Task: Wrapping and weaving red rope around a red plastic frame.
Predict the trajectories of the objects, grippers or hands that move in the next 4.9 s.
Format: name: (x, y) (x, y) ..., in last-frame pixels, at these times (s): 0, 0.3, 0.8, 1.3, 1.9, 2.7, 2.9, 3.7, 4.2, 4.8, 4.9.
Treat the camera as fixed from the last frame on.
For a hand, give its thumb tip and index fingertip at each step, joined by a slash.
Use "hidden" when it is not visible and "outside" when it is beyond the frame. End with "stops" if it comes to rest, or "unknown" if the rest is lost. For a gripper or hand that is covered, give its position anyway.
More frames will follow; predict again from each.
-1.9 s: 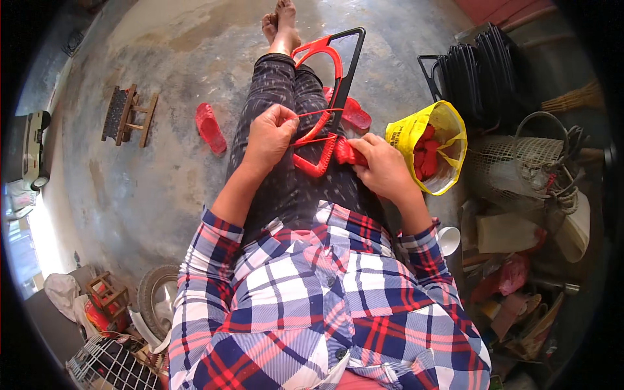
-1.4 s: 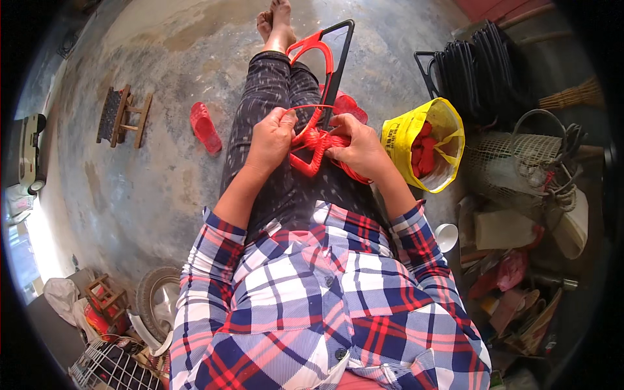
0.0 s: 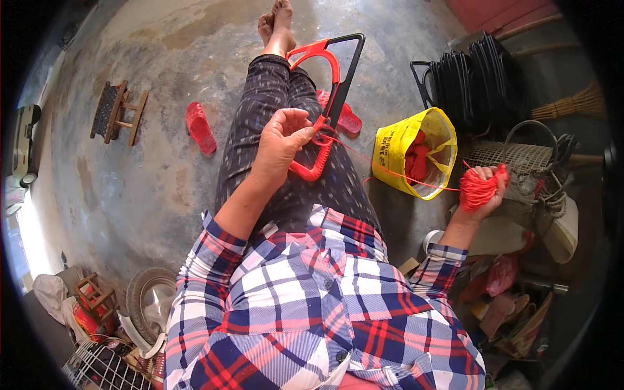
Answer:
bundle of red rope: (481, 187) (381, 169) (369, 166) (359, 166) (402, 200) (401, 202) (396, 187) (305, 141) (358, 135) (424, 167) (387, 157)
left hand: (312, 129)/(306, 115) (306, 140)/(306, 113) (319, 137)/(323, 120) (320, 134)/(323, 121) (319, 129)/(323, 122) (315, 123)/(319, 120) (336, 156)/(328, 130) (295, 137)/(298, 127) (318, 131)/(318, 111) (325, 138)/(328, 123) (326, 138)/(329, 123)
right hand: (501, 175)/(496, 166) (382, 154)/(378, 141) (359, 160)/(350, 143) (351, 166)/(342, 154) (399, 193)/(396, 184) (407, 183)/(400, 177) (407, 169)/(394, 154) (332, 145)/(331, 127) (377, 145)/(378, 133) (434, 160)/(426, 147) (388, 151)/(383, 139)

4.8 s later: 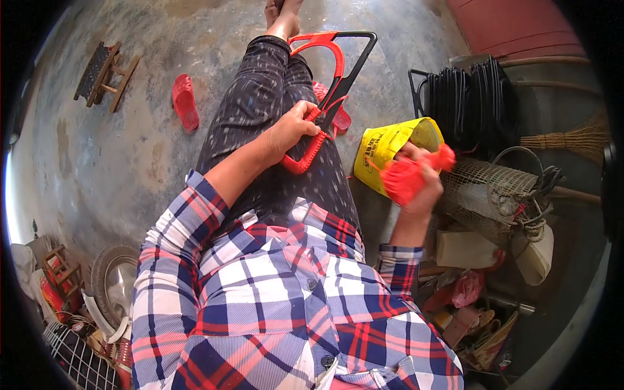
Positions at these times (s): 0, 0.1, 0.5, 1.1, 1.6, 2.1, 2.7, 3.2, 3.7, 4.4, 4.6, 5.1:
bundle of red rope: (413, 174) (378, 159) (360, 155) (381, 252) (431, 235) (337, 150) (322, 136) (336, 133) (445, 181) (396, 188) (397, 211) (395, 197)
left hand: (318, 129)/(322, 115) (318, 129)/(323, 115) (317, 129)/(322, 115) (318, 122)/(324, 115) (339, 143)/(348, 116) (302, 112)/(300, 117) (304, 117)/(294, 113) (327, 114)/(320, 102) (318, 117)/(315, 101) (314, 104)/(316, 103) (319, 112)/(321, 106) (306, 118)/(308, 108)
right hand: (424, 169)/(418, 155) (380, 153)/(376, 140) (351, 153)/(352, 142) (374, 272)/(375, 256) (460, 251)/(437, 228) (342, 160)/(342, 140) (326, 146)/(331, 122) (334, 148)/(351, 116) (466, 167)/(458, 155) (395, 176)/(392, 170) (398, 201)/(395, 193) (401, 175)/(395, 166)

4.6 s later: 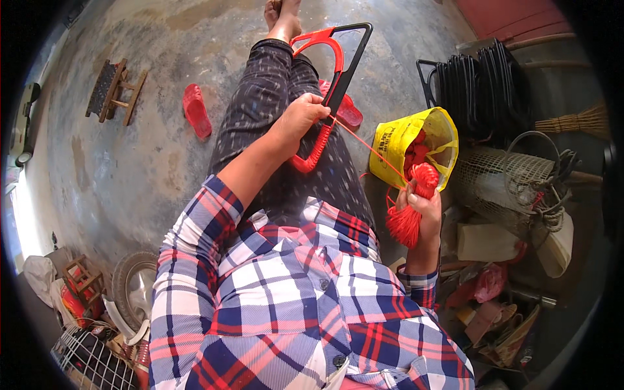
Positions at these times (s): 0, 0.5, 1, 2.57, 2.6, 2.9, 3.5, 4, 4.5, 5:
red and black frame with inner ring: (324, 88) (322, 88) (326, 91) (413, 32) (413, 24) (401, 16) (455, 17) (406, 27) (416, 32) (389, 37)
bundle of red rope: (411, 207) (410, 192) (352, 172) (472, 154) (470, 147) (449, 116) (486, 133) (465, 140) (463, 142) (439, 118)
left hand: (327, 111)/(328, 105) (315, 117)/(316, 107) (331, 133)/(327, 119) (197, 148)/(190, 137) (196, 148)/(189, 138) (194, 147)/(188, 132) (204, 104)/(199, 93) (195, 109)/(190, 99) (196, 112)/(191, 102) (188, 120)/(184, 112)
right hand: (412, 196)/(409, 188) (415, 169)/(408, 160) (352, 153)/(351, 138) (498, 150)/(478, 114) (500, 142)/(480, 105) (480, 94)/(453, 69) (522, 118)/(502, 80) (502, 120)/(477, 84) (499, 125)/(478, 90) (473, 107)/(449, 78)

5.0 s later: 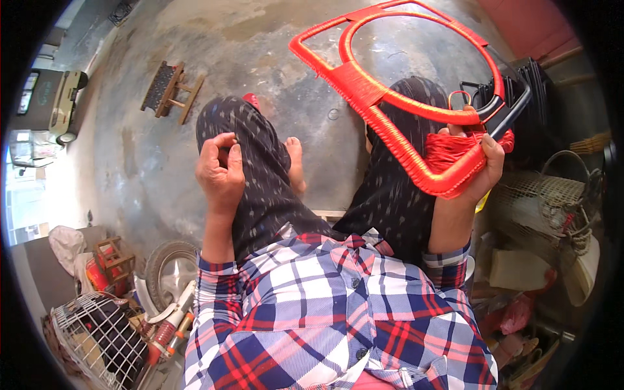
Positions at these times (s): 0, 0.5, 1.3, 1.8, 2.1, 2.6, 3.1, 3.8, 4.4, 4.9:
red and black frame with inner ring: (414, 73) (421, 73) (450, 103) (459, 103) (460, 106) (467, 110) (469, 107) (471, 106) (477, 110) (469, 131)
bundle of red rope: (460, 151) (452, 139) (450, 155) (447, 148) (451, 150) (457, 152) (460, 152) (460, 153) (467, 159) (464, 190)
left hand: (235, 146)/(231, 138) (200, 184)/(195, 173) (263, 281)/(238, 245) (272, 123)/(272, 132) (265, 113)/(269, 124) (265, 110)/(258, 121) (259, 98)/(261, 109) (265, 117)/(264, 119) (264, 115)/(267, 114) (255, 97)/(258, 112)
right hand: (491, 140)/(470, 111) (475, 133)/(454, 109) (458, 136)/(451, 125) (452, 132)/(445, 127) (453, 133)/(446, 127) (460, 136)/(454, 128) (459, 137)/(454, 132) (459, 140)/(454, 131) (467, 145)/(462, 135) (490, 181)/(479, 163)

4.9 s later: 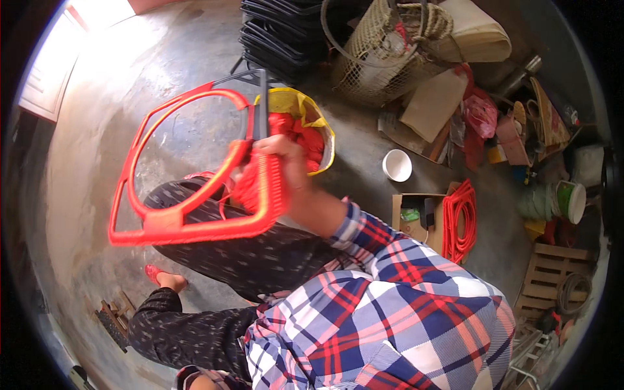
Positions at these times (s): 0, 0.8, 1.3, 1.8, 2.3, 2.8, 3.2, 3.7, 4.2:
red and black frame with inner ring: (193, 158) (262, 134) (266, 134) (259, 132) (251, 125) (224, 165) (211, 200) (177, 261) (190, 272)
bundle of red rope: (255, 183) (308, 149) (311, 151) (311, 151) (310, 156) (296, 199) (274, 212) (248, 249) (250, 258)
left hand: (152, 267)/(167, 268) (176, 335)/(144, 320) (180, 323)/(154, 304) (177, 316)/(153, 294) (168, 319)/(142, 301) (169, 323)/(135, 304) (180, 294)/(147, 272) (203, 312)/(201, 312) (220, 305)/(220, 307)
right hand: (262, 143)/(239, 148) (307, 135)/(297, 133) (309, 134)/(298, 134) (320, 133)/(302, 132) (323, 139)/(301, 134) (302, 173)/(273, 176) (274, 209)/(242, 200) (244, 259)/(225, 255) (245, 266)/(226, 259)

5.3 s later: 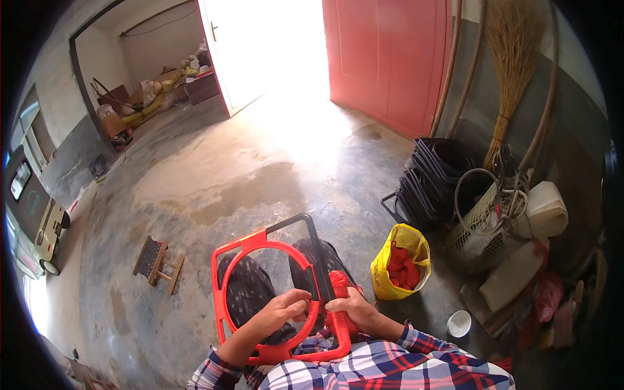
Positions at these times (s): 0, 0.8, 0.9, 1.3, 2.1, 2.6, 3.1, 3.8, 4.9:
red and black frame with inner ring: (273, 291) (261, 291) (260, 291) (251, 303) (246, 312) (250, 309) stops
bundle of red rope: (341, 304) (336, 299) (350, 295) (389, 286) (387, 297) (357, 272) (283, 315) (267, 319) (307, 344)
left hand: (304, 302)/(309, 299) (301, 299)/(310, 304) (298, 300)/(308, 307) (292, 310)/(300, 318) (298, 318)/(298, 315) (273, 301)/(280, 304) (266, 311)/(281, 298) (252, 322)/(258, 305) (280, 335)/(285, 316)
right hand: (328, 305)/(322, 302) (324, 298)/(321, 297) (336, 291)/(333, 292) (380, 277)/(373, 274) (382, 284)/(371, 284) (360, 288)/(357, 269) (327, 306)/(321, 305) (335, 321)/(333, 318) (335, 331)/(332, 314)

